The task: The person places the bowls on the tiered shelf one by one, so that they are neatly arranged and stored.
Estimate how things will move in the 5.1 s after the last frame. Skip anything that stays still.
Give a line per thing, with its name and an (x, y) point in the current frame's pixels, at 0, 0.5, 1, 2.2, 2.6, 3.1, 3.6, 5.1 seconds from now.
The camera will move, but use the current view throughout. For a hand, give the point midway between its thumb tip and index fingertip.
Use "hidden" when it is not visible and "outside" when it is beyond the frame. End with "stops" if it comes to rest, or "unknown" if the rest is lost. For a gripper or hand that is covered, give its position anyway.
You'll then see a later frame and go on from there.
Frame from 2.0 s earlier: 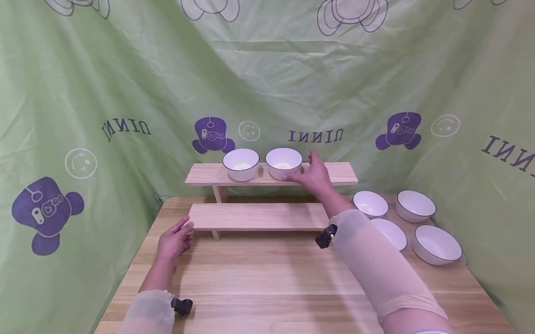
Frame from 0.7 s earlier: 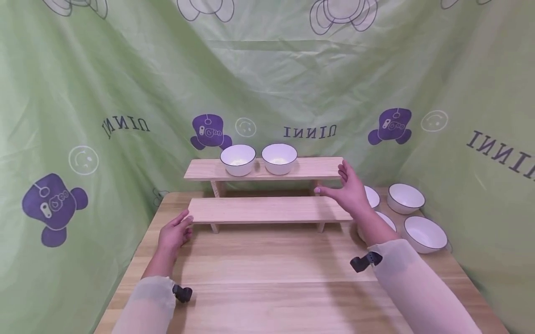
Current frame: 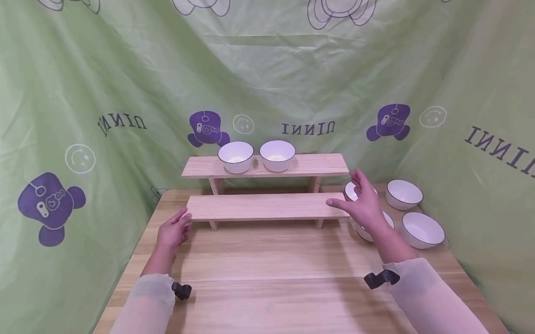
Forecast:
white bowl with dark rim: (375, 226) (375, 226) (375, 226) (375, 226) (375, 226) (372, 223) (373, 223) (375, 208)
right hand: (345, 184) (359, 199) (369, 209) (381, 229) (378, 228) (379, 227) (381, 228) (383, 211)

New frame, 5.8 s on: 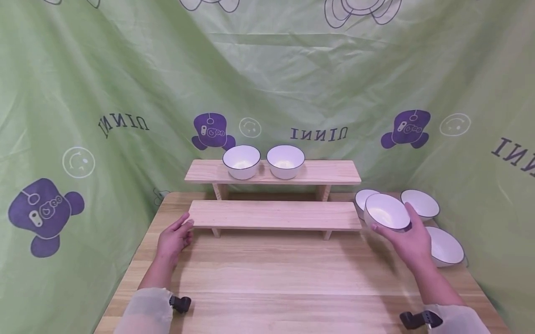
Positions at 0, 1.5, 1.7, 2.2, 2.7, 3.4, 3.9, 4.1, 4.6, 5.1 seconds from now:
white bowl with dark rim: (386, 214) (360, 186) (356, 183) (346, 175) (339, 168) (330, 162) stops
right hand: (395, 215) (368, 185) (364, 181) (353, 173) (345, 166) (336, 159) (333, 157) (333, 157) (338, 160) (347, 163)

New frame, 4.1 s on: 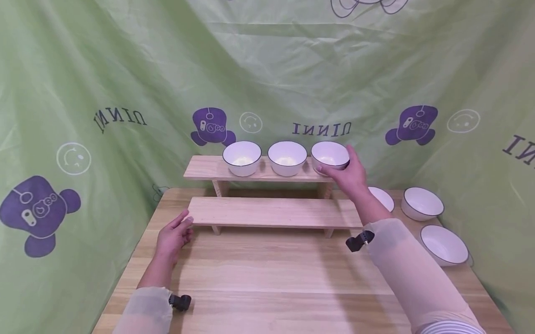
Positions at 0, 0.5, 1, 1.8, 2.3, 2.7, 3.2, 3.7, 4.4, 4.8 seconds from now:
right hand: (337, 154) (342, 157) (351, 160) (361, 168) (368, 174) (373, 179) (386, 188) (393, 195) (404, 209) (410, 216)

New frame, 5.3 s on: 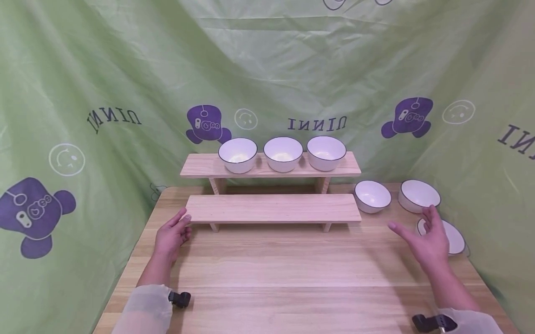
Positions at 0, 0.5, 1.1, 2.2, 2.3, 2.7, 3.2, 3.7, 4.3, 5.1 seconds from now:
white bowl with dark rim: (441, 238) (441, 238) (441, 238) (440, 239) (439, 238) (439, 238) (438, 238) (442, 239) (439, 234) (428, 231)
right hand: (416, 215) (430, 223) (449, 231) (450, 236) (449, 236) (448, 238) (445, 238) (447, 238) (448, 233) (436, 231)

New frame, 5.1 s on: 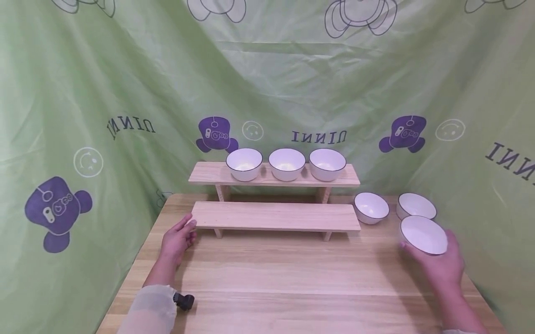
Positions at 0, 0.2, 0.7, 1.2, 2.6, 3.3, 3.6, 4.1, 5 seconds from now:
white bowl with dark rim: (423, 238) (418, 236) (409, 234) (400, 232) (365, 229) (353, 229) (347, 228) (336, 227) (313, 228)
right hand: (432, 239) (426, 238) (416, 235) (406, 233) (370, 230) (357, 229) (351, 228) (339, 227) (315, 229)

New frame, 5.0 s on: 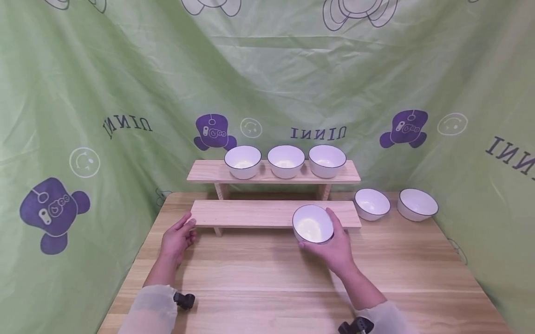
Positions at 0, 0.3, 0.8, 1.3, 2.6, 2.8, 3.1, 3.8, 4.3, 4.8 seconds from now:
white bowl with dark rim: (313, 225) (303, 225) (288, 224) (275, 222) (251, 214) (248, 211) (243, 210) (234, 207) stops
right hand: (315, 227) (305, 226) (291, 225) (277, 223) (253, 214) (249, 212) (245, 210) (236, 207) (235, 206) (240, 207)

